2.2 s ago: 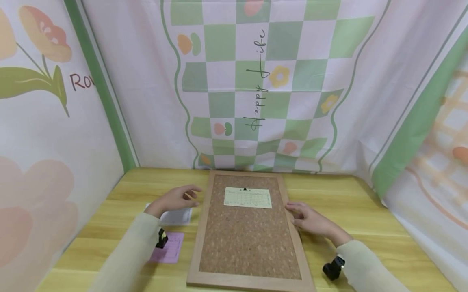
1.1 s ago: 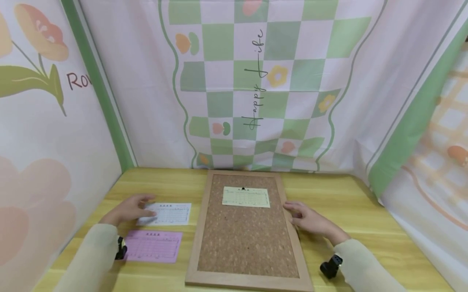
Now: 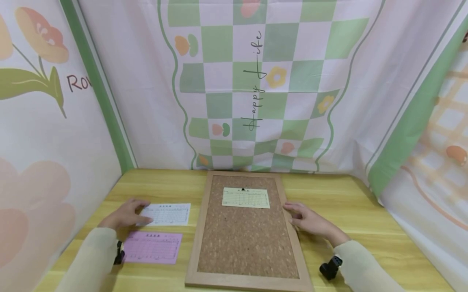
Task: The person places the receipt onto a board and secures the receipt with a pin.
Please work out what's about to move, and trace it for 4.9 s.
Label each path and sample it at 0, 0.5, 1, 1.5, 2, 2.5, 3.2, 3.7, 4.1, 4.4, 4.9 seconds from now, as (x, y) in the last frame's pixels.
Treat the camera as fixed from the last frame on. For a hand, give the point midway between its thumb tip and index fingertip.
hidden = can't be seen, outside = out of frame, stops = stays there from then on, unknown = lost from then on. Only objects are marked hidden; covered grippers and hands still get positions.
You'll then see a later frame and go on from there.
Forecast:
white paper receipt: (165, 214) (164, 214) (164, 213) (164, 213) (164, 212) (164, 210) (164, 207) (165, 204) (166, 201) (169, 199) (180, 200)
left hand: (160, 212) (161, 212) (161, 212) (159, 209) (154, 204) (154, 204) (154, 202) (154, 199) (157, 197) (159, 195) (170, 195)

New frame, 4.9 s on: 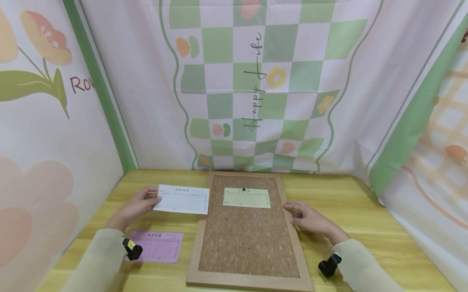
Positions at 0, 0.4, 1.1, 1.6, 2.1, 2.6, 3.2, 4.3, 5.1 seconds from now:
white paper receipt: (181, 200) (190, 199) (203, 202) (213, 203) (224, 205) (231, 206) (236, 206) (243, 213) (246, 218)
left hand: (171, 195) (179, 195) (192, 196) (202, 196) (212, 199) (219, 200) (223, 199) (228, 207) (231, 214)
right hand: (297, 212) (296, 212) (294, 209) (292, 206) (279, 205) (268, 208) (273, 212) (279, 215) (282, 220)

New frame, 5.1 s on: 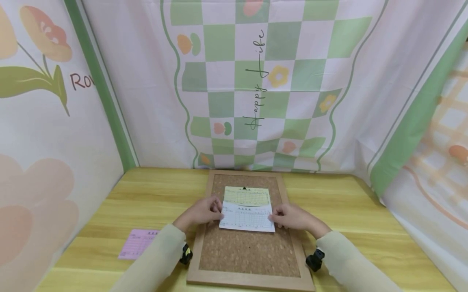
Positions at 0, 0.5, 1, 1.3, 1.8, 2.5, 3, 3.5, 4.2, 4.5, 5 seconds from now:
right hand: (283, 220) (282, 221) (283, 221) (283, 221) (283, 221) (283, 221) (283, 221) (284, 221) (289, 213) (297, 212) (309, 211)

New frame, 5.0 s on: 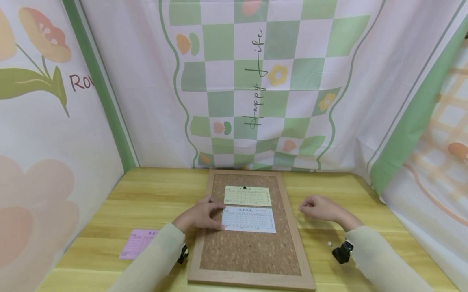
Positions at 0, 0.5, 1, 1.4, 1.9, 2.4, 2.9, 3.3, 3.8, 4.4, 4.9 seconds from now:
small pink push pin: hidden hidden hidden hidden hidden hidden (313, 218) (309, 216) (302, 213) (289, 210) (279, 209)
right hand: (309, 209) (322, 213) (325, 219) (325, 219) (324, 219) (325, 219) (323, 217) (319, 216) (311, 211) (299, 209) (288, 208)

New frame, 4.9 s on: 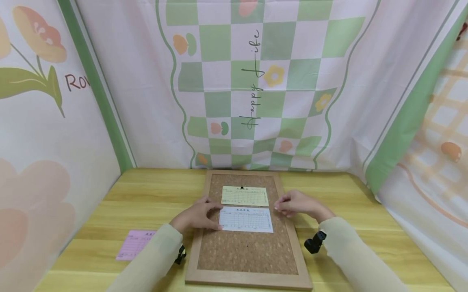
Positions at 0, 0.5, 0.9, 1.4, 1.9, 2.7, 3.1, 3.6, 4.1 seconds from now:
small pink push pin: (276, 208) (264, 206) (258, 207) (250, 207) (243, 207) stops
right hand: (285, 208) (275, 206) (268, 206) (260, 207) (255, 206) stops

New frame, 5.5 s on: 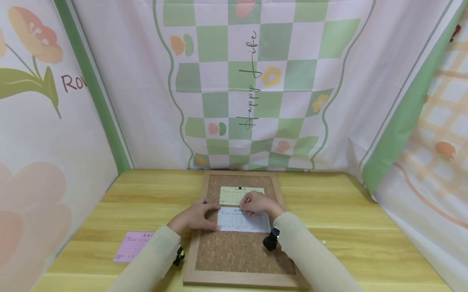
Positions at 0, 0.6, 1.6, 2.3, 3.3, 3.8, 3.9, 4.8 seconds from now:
left hand: (231, 218) (231, 217) (231, 218) (231, 217) (230, 213) (228, 213) (226, 213) (194, 214)
right hand: (251, 208) (259, 206) (285, 204) (291, 205) stops

